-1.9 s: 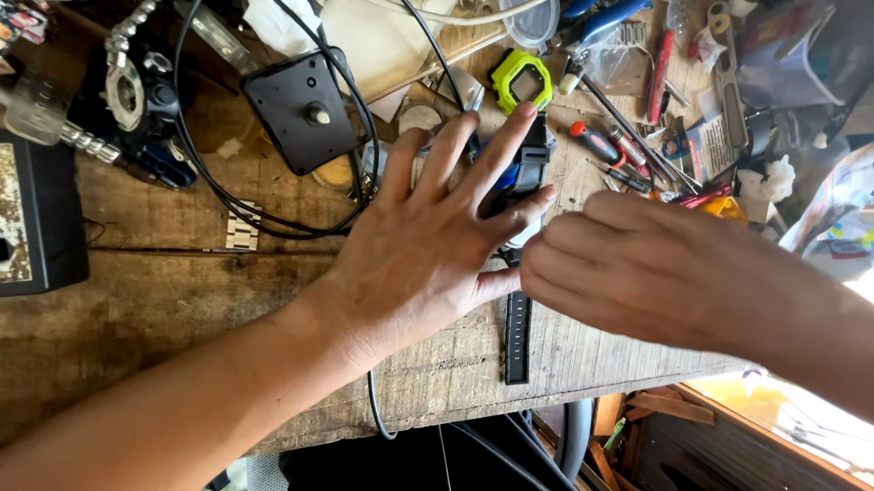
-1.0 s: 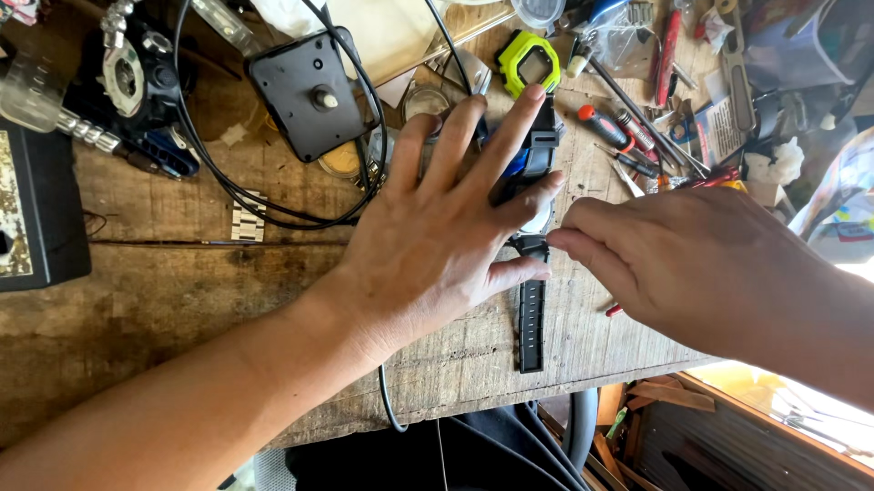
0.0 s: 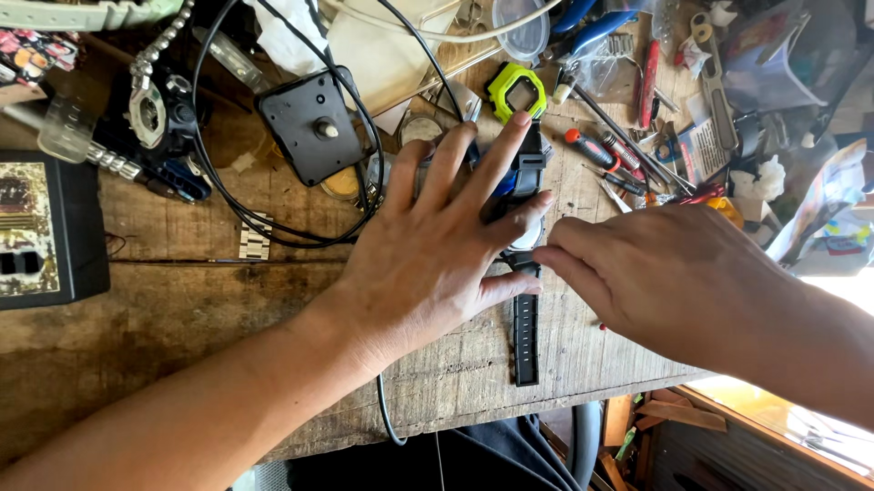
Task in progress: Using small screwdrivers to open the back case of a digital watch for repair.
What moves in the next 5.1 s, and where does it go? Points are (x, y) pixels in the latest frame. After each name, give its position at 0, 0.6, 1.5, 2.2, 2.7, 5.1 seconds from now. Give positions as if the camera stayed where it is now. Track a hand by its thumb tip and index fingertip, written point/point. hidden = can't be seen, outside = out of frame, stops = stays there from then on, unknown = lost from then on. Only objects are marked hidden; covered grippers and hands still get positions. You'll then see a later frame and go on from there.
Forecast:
black strap wristwatch: (526, 240) (524, 238) (524, 237) (517, 239) (518, 241) (560, 230)
left hand: (531, 289)/(546, 196) (529, 287)/(544, 197) (530, 287)/(544, 195) (532, 285)/(539, 192) (529, 287)/(540, 193) (568, 286)/(588, 188)
right hand: (548, 269)/(590, 275) (532, 264)/(580, 274) (529, 253)/(570, 273) (595, 269)/(560, 276) (563, 274)/(562, 257) (830, 308)/(840, 273)

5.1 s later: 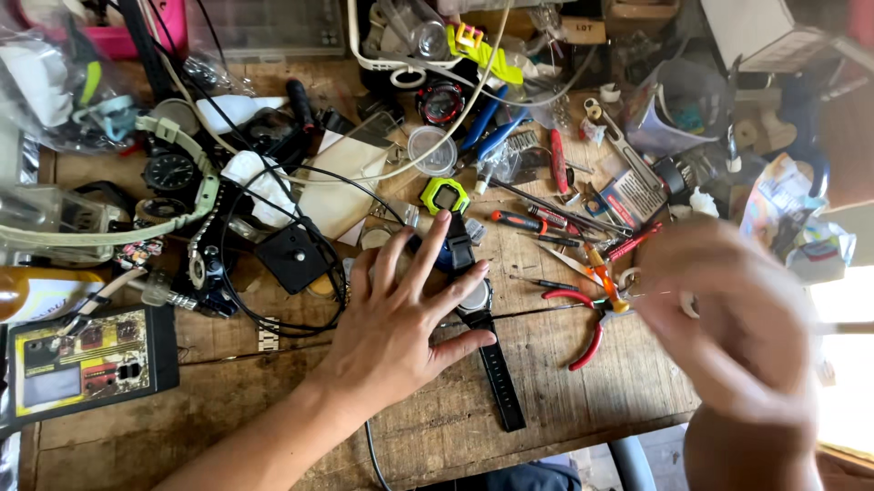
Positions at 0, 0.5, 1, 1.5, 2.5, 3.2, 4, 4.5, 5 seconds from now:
left hand: (491, 340)/(489, 260) (493, 340)/(489, 257) (489, 331)/(487, 249) (490, 337)/(483, 260) (490, 338)/(480, 268) (487, 334)/(445, 274) (485, 339)/(454, 293) (485, 344)/(471, 282) (481, 343)/(478, 290)
right hand: (658, 323)/(656, 294) (541, 243)/(537, 237) (540, 249)/(539, 236) (561, 240)/(560, 233) (582, 242)/(583, 232) (536, 264)/(538, 247) (494, 309)/(482, 290) (482, 309)/(474, 286) (477, 309)/(470, 285)

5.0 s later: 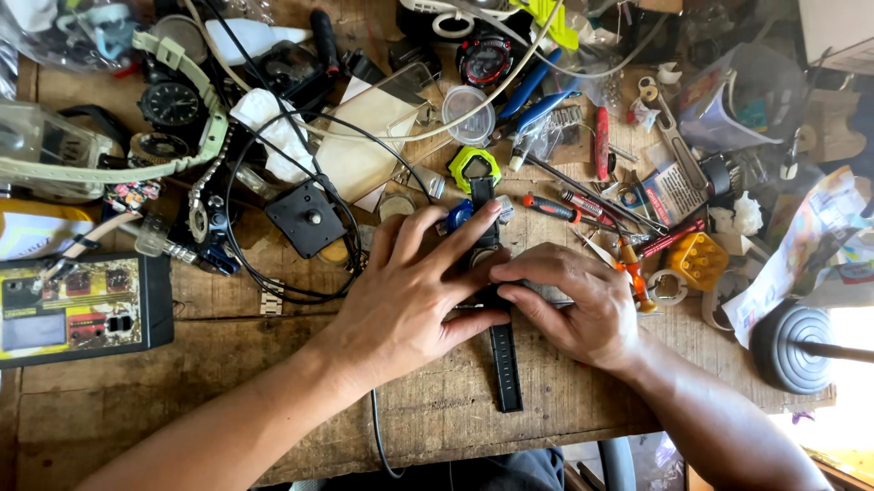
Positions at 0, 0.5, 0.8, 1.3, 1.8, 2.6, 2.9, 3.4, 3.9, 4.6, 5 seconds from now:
right hand: (505, 297)/(501, 270) (507, 299)/(502, 275) (501, 302)/(499, 275) (491, 307)/(498, 274) (504, 300)/(503, 276) (496, 299)/(493, 279) (491, 305)/(491, 283) (493, 308)/(490, 285) (497, 308)/(489, 285) (503, 311)/(485, 287) (518, 299)/(499, 274)

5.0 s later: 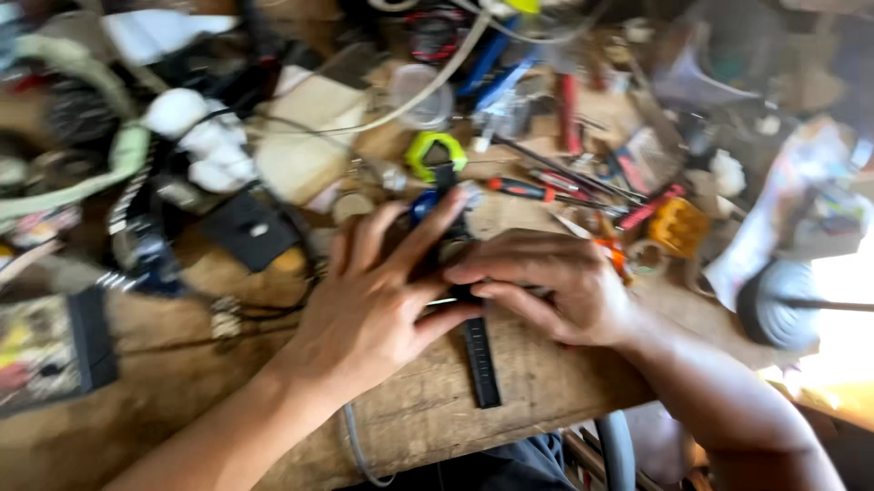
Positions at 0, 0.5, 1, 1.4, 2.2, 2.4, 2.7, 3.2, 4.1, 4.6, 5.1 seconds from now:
orange-handled small screwdriver: (615, 255) (615, 255) (624, 245) (634, 274) (495, 292) (497, 288) (485, 285) (476, 283) (484, 280) (499, 279) (484, 284)
left hand: (473, 321)/(481, 256) (479, 316)/(490, 239) (479, 315)/(490, 238) (474, 317)/(478, 235) (466, 318)/(470, 255) (467, 320)/(468, 253) (465, 319)/(468, 253) (464, 317)/(469, 255) (466, 320)/(469, 252) (464, 317)/(469, 249) (458, 316)/(461, 246)
right hand: (484, 292)/(462, 267) (622, 209)/(623, 191) (617, 257)/(633, 248) (623, 285)/(622, 265) (478, 301)/(480, 283) (471, 304)/(476, 290) (457, 300)/(465, 284) (452, 298)/(461, 287) (468, 301)/(507, 294) (467, 301)/(520, 292) (477, 303)/(512, 296)

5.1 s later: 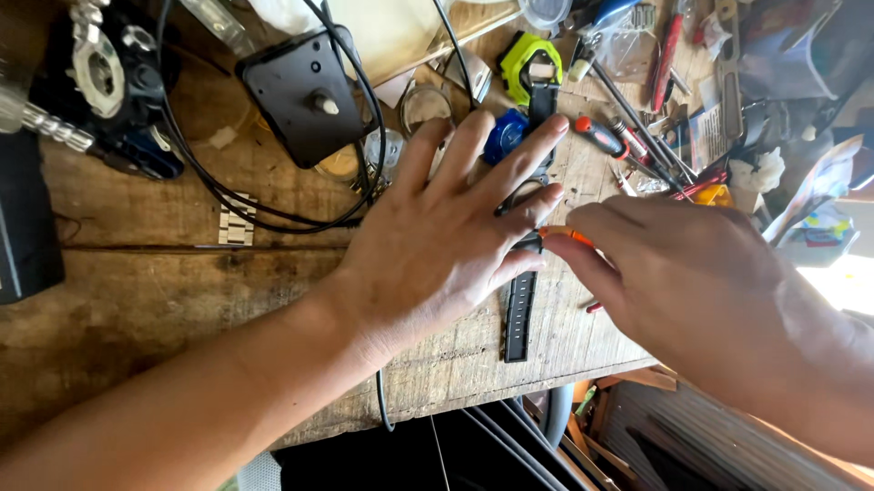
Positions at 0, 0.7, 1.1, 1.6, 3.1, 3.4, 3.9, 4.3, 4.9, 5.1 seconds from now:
orange-handled small screwdriver: (564, 235) (543, 233) (568, 242) (607, 232) (581, 236) (552, 234) (587, 238) (553, 232) (582, 234) hidden
left hand: (537, 265)/(558, 186) (532, 266)/(554, 185) (542, 274)/(559, 190) (539, 272)/(564, 189) (539, 267)/(563, 188) (537, 260)/(561, 185) (544, 267)/(557, 215) (548, 265)/(569, 188) (554, 267)/(557, 209) (547, 267)/(568, 190)
right hand: (564, 255)/(605, 254) (638, 222)/(595, 244) (564, 281)/(593, 237) (559, 229)/(621, 288) (550, 259)/(610, 250) (550, 248)/(594, 266) (652, 258)/(579, 252) (566, 246)/(597, 258) (567, 257)/(606, 237) (588, 255)/(593, 260)

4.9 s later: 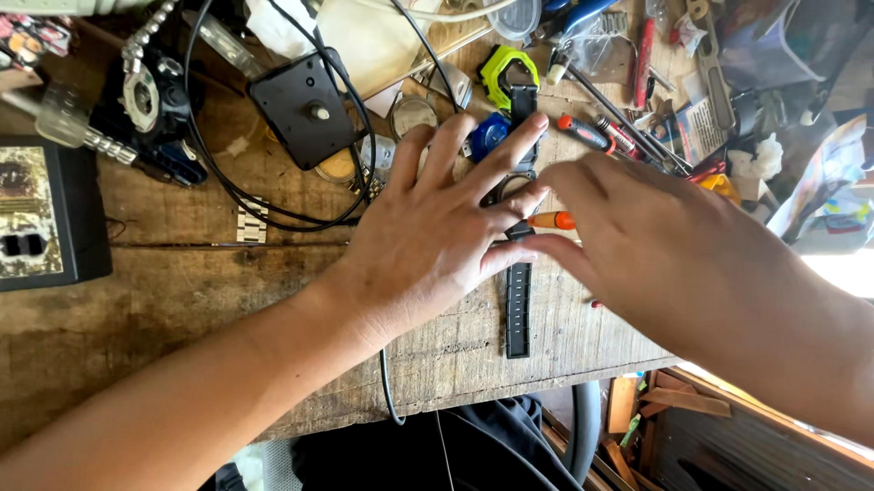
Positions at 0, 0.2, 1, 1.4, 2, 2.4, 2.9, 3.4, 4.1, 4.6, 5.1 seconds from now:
left hand: (532, 256)/(533, 202) (528, 257)/(541, 183) (527, 259)/(517, 218) (532, 259)/(527, 211) (517, 258)/(531, 212) (533, 260)/(509, 226) (543, 254)/(528, 211) (541, 256)/(514, 220) (525, 259)/(529, 216) (535, 258)/(497, 235) (537, 260)/(530, 218)
right hand: (540, 243)/(575, 221) (565, 243)/(570, 247) (570, 233)/(569, 217) (600, 248)/(583, 241) (589, 217)/(559, 245) (566, 241)/(577, 239) (602, 240)/(596, 276) (585, 231)/(577, 262) (567, 235)/(573, 240) (583, 228)/(582, 258) (602, 237)/(587, 240)

